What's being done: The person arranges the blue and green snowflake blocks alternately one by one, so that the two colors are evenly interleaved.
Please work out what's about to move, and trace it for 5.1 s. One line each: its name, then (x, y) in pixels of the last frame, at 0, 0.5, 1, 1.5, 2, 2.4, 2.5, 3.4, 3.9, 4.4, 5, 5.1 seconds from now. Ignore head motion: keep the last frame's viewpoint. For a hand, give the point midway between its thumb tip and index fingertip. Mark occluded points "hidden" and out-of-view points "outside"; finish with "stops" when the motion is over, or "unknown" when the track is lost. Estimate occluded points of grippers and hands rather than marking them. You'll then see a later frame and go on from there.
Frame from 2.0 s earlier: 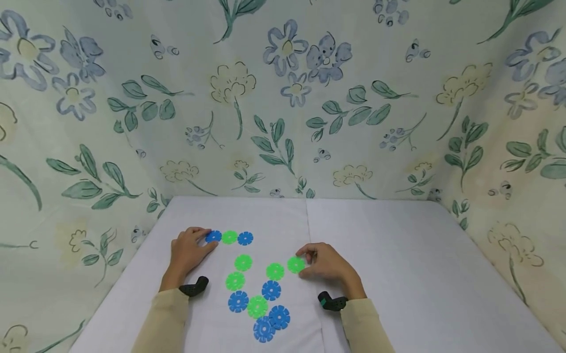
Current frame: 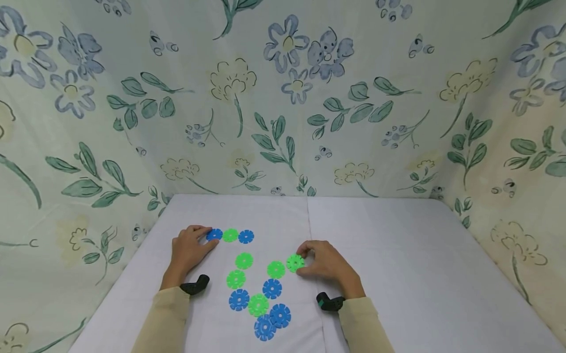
green snowflake block: (295, 263) (295, 262) (296, 263) (296, 261) (298, 255) (294, 248) (294, 247) (283, 226) (272, 223) (269, 228) (266, 232) (265, 233)
right hand: (302, 266) (301, 266) (301, 267) (303, 264) (302, 259) (300, 252) (300, 250) (288, 229) (277, 225) (274, 230) (270, 234) (269, 236)

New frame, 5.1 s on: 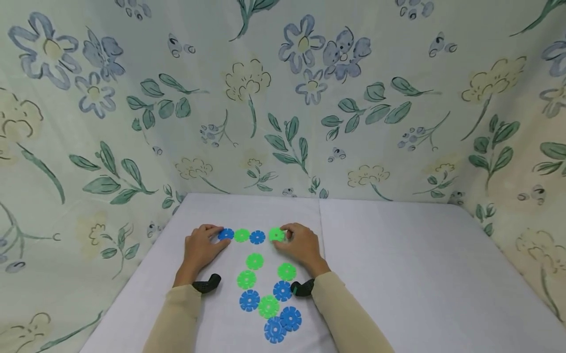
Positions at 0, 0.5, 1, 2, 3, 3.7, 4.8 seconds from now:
right hand: (281, 237) (278, 239) (278, 240) (282, 232) (279, 242) (282, 264) (285, 286)

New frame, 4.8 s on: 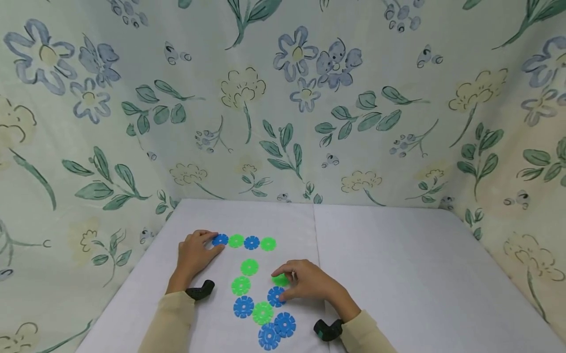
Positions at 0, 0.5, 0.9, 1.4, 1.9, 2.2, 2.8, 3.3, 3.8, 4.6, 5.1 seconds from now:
blue snowflake block: (277, 296) (277, 296) (277, 297) (277, 297) (279, 298) (278, 299) (277, 297) (275, 292) (276, 287) (283, 252) (286, 242)
right hand: (280, 291) (278, 295) (279, 300) (279, 301) (280, 302) (279, 303) (278, 301) (277, 296) (278, 291) (286, 257) (289, 243)

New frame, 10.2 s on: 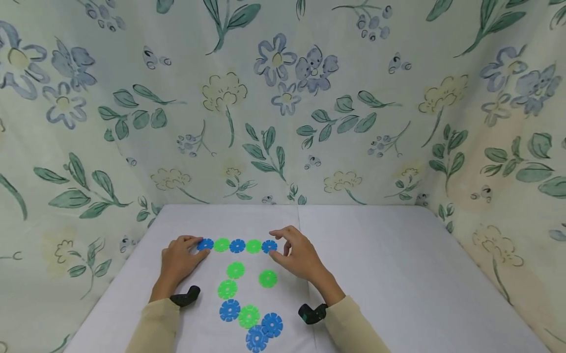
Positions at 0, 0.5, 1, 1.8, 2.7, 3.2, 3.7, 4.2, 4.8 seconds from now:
right hand: (274, 245) (275, 261) (273, 271) (271, 278) stops

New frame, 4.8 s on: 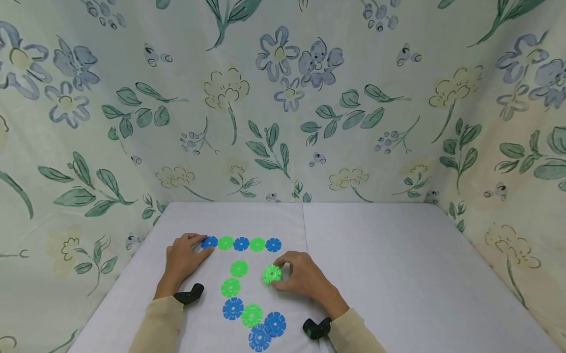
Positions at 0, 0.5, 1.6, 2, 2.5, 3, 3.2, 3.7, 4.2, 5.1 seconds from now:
green snowflake block: (272, 274) (273, 268) (281, 237) (285, 237) (288, 239) (289, 240) (290, 241) stops
right hand: (277, 278) (278, 272) (288, 241) (291, 240) (293, 242) (294, 243) (294, 244) stops

